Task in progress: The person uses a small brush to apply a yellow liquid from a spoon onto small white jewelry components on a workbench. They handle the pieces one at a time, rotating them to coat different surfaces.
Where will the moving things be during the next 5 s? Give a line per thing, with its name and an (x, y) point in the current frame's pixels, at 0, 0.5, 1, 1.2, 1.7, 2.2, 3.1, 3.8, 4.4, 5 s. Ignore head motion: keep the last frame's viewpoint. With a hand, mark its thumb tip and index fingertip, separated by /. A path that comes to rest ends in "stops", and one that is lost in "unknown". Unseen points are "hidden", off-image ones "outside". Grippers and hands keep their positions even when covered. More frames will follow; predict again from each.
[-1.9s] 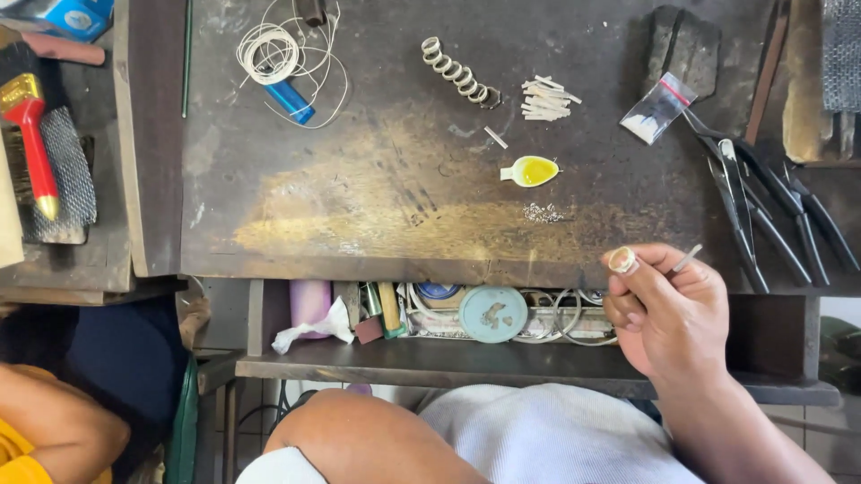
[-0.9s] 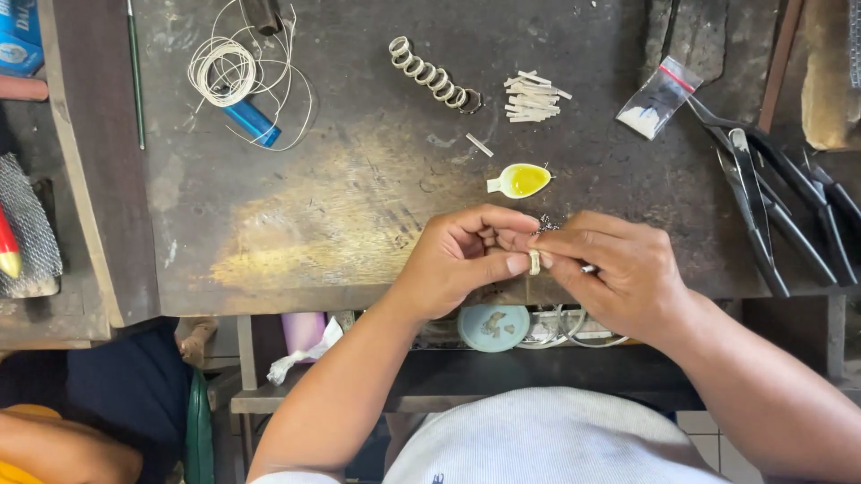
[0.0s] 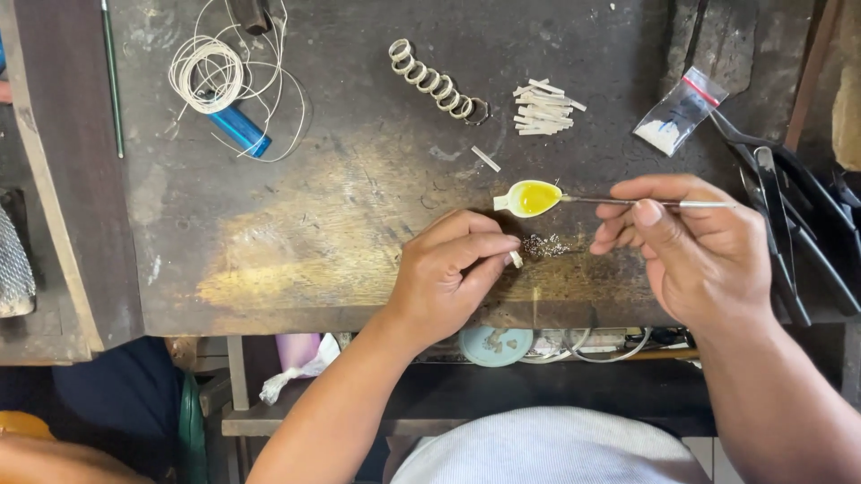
small silvery-white ring: (515, 258) (513, 258) (514, 259) (514, 260) (518, 269) (518, 269) (520, 267) (526, 253) (535, 280) (533, 257)
thin brown brush with white end: (640, 202) (622, 192) (626, 190) (631, 189) (609, 244) (601, 245) (629, 212) (619, 201) (655, 213) (645, 230)
left hand: (507, 250)/(518, 244) (506, 249)/(518, 243) (506, 249)/(518, 243) (508, 249)/(518, 245) (509, 257)/(523, 255) (511, 255)/(523, 254) (513, 257)/(521, 252) (524, 262)/(518, 255) (542, 295)/(532, 294) (546, 273)/(537, 275)
right hand: (635, 208)/(617, 196) (610, 187)/(606, 186) (616, 180)/(611, 186) (621, 179)/(616, 184) (606, 243)/(601, 246) (593, 245)/(589, 246) (621, 205)/(613, 205) (609, 197)/(607, 193) (650, 206)/(640, 213) (669, 236)/(639, 223)

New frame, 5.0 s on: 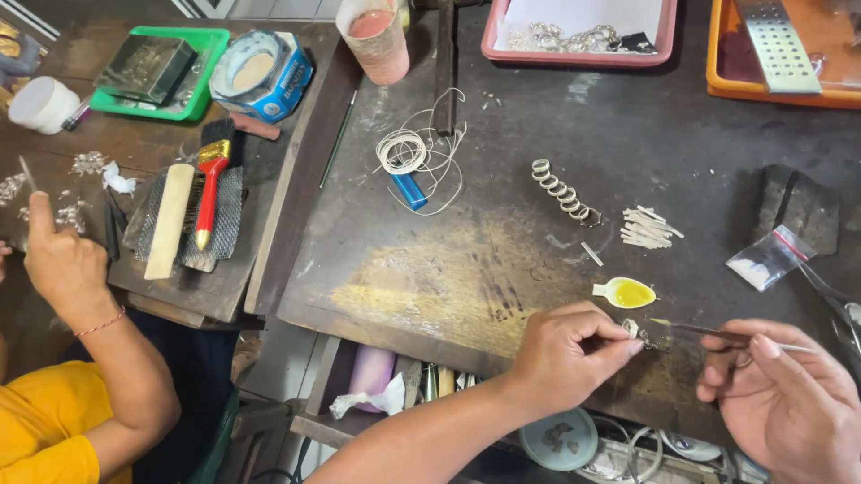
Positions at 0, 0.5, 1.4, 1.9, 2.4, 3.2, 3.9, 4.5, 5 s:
thin brown brush with white end: (735, 336) (727, 346) (710, 348) (711, 348) (744, 350) (718, 347) stops
left hand: (639, 344)/(630, 343) (637, 341)/(629, 340) (637, 342)/(629, 338) (637, 342)/(629, 338) (621, 337)/(617, 330) stops
right hand: (758, 346)/(730, 329) (747, 352)/(729, 343) (725, 353)/(709, 340) (725, 353)/(709, 343) (751, 347)/(740, 348) (718, 341)/(711, 339) (717, 339)/(710, 339) (721, 341)/(713, 341) (714, 341)/(710, 341)

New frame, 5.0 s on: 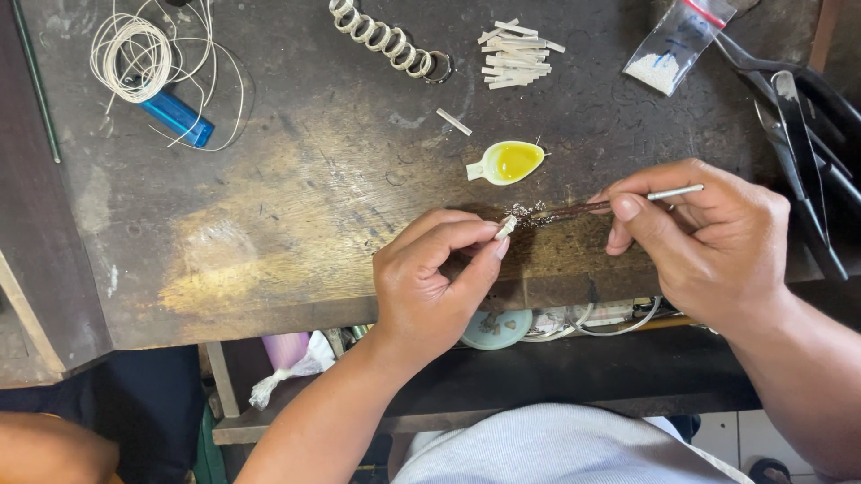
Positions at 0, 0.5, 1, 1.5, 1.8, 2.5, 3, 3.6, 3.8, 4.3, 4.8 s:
thin brown brush with white end: (619, 203) (633, 201) (601, 209) (600, 212) (602, 213) (607, 211) (609, 208) (624, 197) stops
left hand: (502, 236)/(499, 233) (507, 241)/(500, 243) (511, 241)/(503, 248) (510, 243)/(502, 250) (510, 245)/(502, 252) (512, 245)/(502, 249) (514, 245)/(503, 248) (510, 243)/(505, 248) stops
right hand: (615, 195)/(611, 194) (645, 193)/(634, 200) (619, 209)/(603, 205) (614, 215)/(599, 203) (616, 222)/(604, 205) (623, 218)/(609, 208) (624, 218)/(612, 203) (646, 189)/(638, 195) (646, 189)/(634, 195) (648, 186)/(638, 193) (642, 194)/(630, 194)

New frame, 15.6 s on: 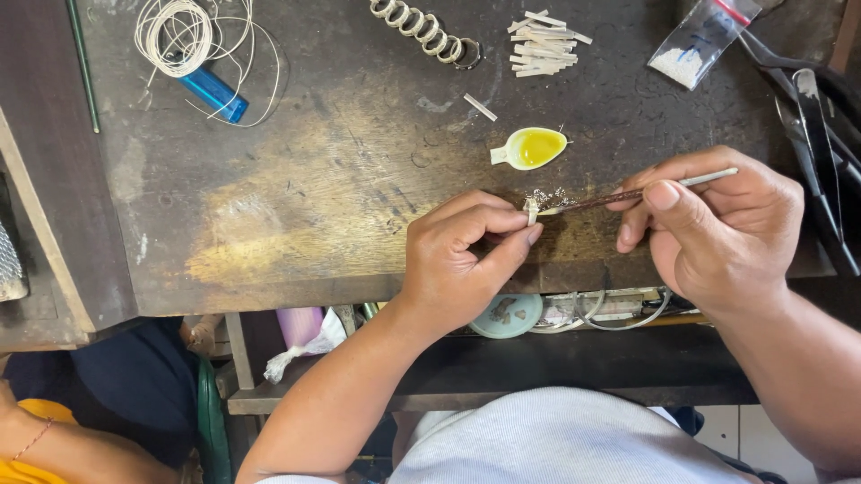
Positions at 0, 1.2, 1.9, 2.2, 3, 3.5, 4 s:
small silvery-white ring: (531, 211) (500, 200) (503, 221) (504, 223) (506, 220) (528, 237) (529, 219)
thin brown brush with white end: (636, 192) (646, 191) (609, 198) (601, 199) (609, 196) (664, 145) (650, 125)
left hand: (533, 225)/(527, 226) (493, 206)/(494, 198) (499, 211)/(508, 207) (499, 212)/(508, 208) (499, 210)/(509, 206) (516, 233)/(522, 227) (526, 228)/(521, 229)
right hand: (653, 190)/(639, 188) (668, 187)/(659, 188) (629, 195)/(625, 196) (616, 197)/(613, 197) (627, 192)/(624, 194) (676, 135)/(665, 141) (659, 113)/(654, 119)

